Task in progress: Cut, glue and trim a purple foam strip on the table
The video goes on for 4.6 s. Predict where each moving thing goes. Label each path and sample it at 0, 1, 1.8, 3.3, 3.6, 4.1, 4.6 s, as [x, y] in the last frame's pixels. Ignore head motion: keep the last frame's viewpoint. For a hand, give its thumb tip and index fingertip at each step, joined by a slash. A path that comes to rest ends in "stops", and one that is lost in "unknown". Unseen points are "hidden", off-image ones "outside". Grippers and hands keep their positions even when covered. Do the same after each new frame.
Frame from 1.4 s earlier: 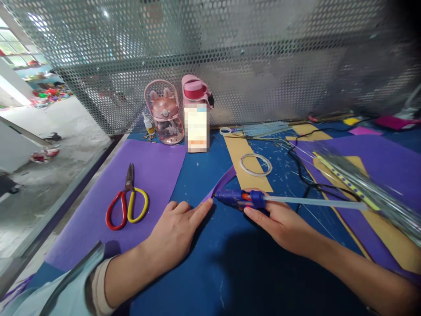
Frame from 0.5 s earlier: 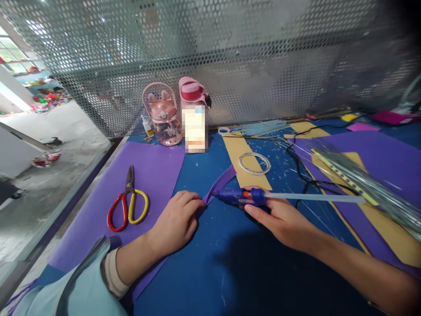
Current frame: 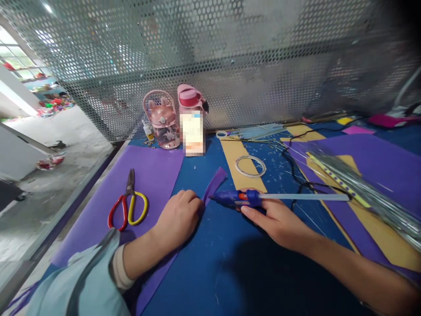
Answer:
purple foam strip: [205, 202] [201, 209] [202, 209] [174, 258] [169, 263] [178, 248] [181, 243]
left hand: [195, 209]/[200, 210] [195, 208]/[202, 207] [195, 208]/[202, 207] [199, 208]/[209, 198] [201, 211]/[202, 211] [197, 209]/[209, 202] [203, 204]/[208, 198]
right hand: [241, 204]/[230, 200] [239, 203]/[227, 195] [239, 207]/[226, 201] [240, 201]/[233, 204] [240, 201]/[237, 209] [240, 200]/[232, 202] [242, 199]/[242, 211]

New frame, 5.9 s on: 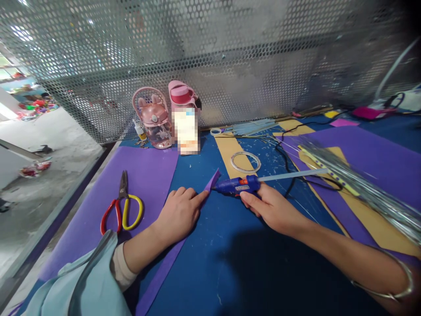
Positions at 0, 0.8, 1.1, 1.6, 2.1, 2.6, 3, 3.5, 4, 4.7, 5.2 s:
blue hot glue gun: [238, 185] [238, 187] [239, 188] [237, 189] [239, 189] [239, 192] [240, 196] [239, 195] [244, 188] [244, 188] [246, 184]
purple foam strip: [178, 247] [174, 253] [170, 267] [198, 210] [181, 264] [193, 241] [184, 260] [187, 254] [186, 257] [184, 262] [190, 243]
left hand: [199, 204]/[208, 192] [198, 206]/[208, 192] [199, 231]/[204, 219] [181, 236]/[197, 218] [186, 247]/[201, 224] [193, 219]/[199, 214] [211, 212]/[212, 211] [208, 209]/[211, 211] [210, 210]/[211, 211] [211, 208]/[217, 198] [210, 205]/[217, 197]
right hand: [240, 192]/[242, 200] [241, 192]/[243, 202] [241, 194]/[240, 202] [240, 194]/[239, 202] [242, 195]/[243, 205] [242, 199]/[244, 210] [245, 201]/[251, 214] [245, 199]/[254, 210] [249, 193]/[247, 197] [249, 193]/[256, 206] [250, 189]/[258, 200]

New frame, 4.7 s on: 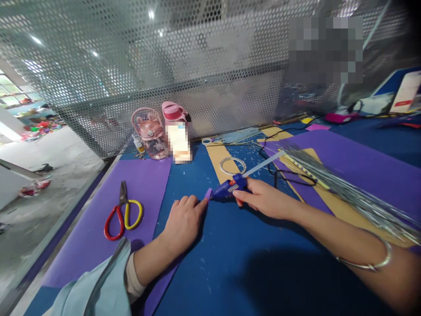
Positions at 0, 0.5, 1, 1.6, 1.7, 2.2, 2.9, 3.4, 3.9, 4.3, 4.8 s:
blue hot glue gun: [230, 187] [231, 183] [231, 181] [231, 180] [236, 179] [232, 162] [236, 165] stops
purple foam strip: [179, 260] [185, 242] [185, 242] [184, 245] [184, 245] [183, 246] [205, 198] [183, 251] [221, 258] [228, 262] [229, 266]
left hand: [203, 208]/[209, 199] [202, 205]/[208, 198] [202, 205]/[210, 194] [202, 205]/[210, 195] [202, 205]/[210, 195] [204, 206]/[203, 202] [201, 206]/[201, 200] [193, 205]/[191, 186] [203, 201]/[194, 183] [205, 226]/[212, 227] [200, 225]/[205, 227]
right hand: [233, 190]/[240, 202] [234, 187]/[241, 197] [233, 185]/[235, 191] [235, 184]/[242, 193] [238, 185]/[247, 194] [239, 169]/[229, 159] [225, 195]/[228, 201] [222, 196]/[226, 194] [217, 230]/[233, 238] [218, 228]/[217, 227] [218, 228]/[223, 233]

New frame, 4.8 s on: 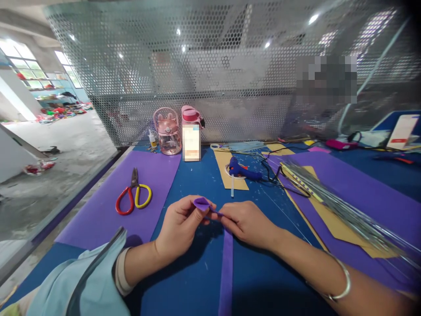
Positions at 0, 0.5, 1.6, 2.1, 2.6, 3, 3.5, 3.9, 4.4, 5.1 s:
purple foam strip: [228, 246] [226, 247] [226, 249] [226, 252] [229, 263] [227, 264] [232, 260] [232, 253] [231, 253] [229, 259]
left hand: [209, 204]/[212, 208] [202, 201]/[208, 215] [212, 203]/[209, 216] [208, 197]/[206, 211] [215, 210]/[210, 230] [210, 208]/[209, 221] [199, 199]/[194, 223] [195, 190]/[191, 216] [197, 191]/[197, 217] [210, 214]/[201, 232]
right hand: [219, 218]/[222, 224] [219, 219]/[221, 226] [219, 218]/[219, 223] [217, 219]/[219, 230] [210, 222]/[208, 237] [211, 227]/[216, 246] [210, 227]/[219, 249] [209, 220]/[218, 242] [209, 224]/[218, 244] [208, 220]/[215, 239]

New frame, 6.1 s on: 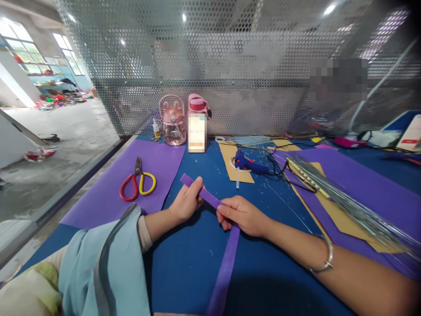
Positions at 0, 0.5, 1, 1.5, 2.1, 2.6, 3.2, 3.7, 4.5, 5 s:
purple foam strip: [234, 241] [235, 240] [234, 239] [232, 232] [231, 228] [234, 224] [213, 192] [213, 189] [204, 192] [184, 184]
left hand: [203, 175]/[199, 199] [204, 177]/[201, 200] [200, 175]/[199, 199] [200, 173]/[198, 195] [208, 185]/[201, 205] [205, 183]/[200, 201] [207, 179]/[201, 198] [203, 174]/[195, 199] [202, 182]/[195, 197] [193, 176]/[190, 194]
right hand: [215, 207]/[220, 223] [216, 209]/[221, 224] [216, 206]/[221, 223] [217, 200]/[222, 220] [214, 199]/[219, 218] [215, 198]/[216, 215] [212, 188]/[216, 206] [220, 203]/[225, 212] [216, 201]/[230, 214] [217, 194]/[227, 210]

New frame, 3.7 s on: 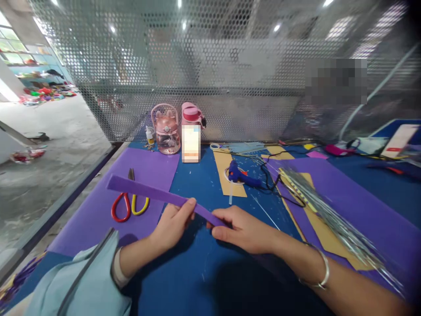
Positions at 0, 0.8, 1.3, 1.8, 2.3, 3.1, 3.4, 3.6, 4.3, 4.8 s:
purple foam strip: [205, 214] [197, 212] [177, 203] [177, 199] [178, 198] [181, 196] [181, 193] [180, 191] [189, 194] [191, 201]
left hand: [195, 199]/[187, 224] [195, 202]/[188, 218] [185, 196]/[183, 214] [193, 194]/[189, 216] [190, 195]/[186, 218] [203, 211]/[198, 228] [203, 212]/[194, 230] [201, 208]/[193, 227] [209, 218]/[200, 236] [209, 219]/[199, 237]
right hand: [211, 234]/[216, 238] [209, 222]/[222, 235] [210, 214]/[219, 229] [212, 214]/[221, 230] [217, 216]/[227, 233] [209, 225]/[224, 238] [216, 238]/[229, 247] [213, 239]/[227, 248] [209, 223]/[218, 235] [208, 224]/[220, 237]

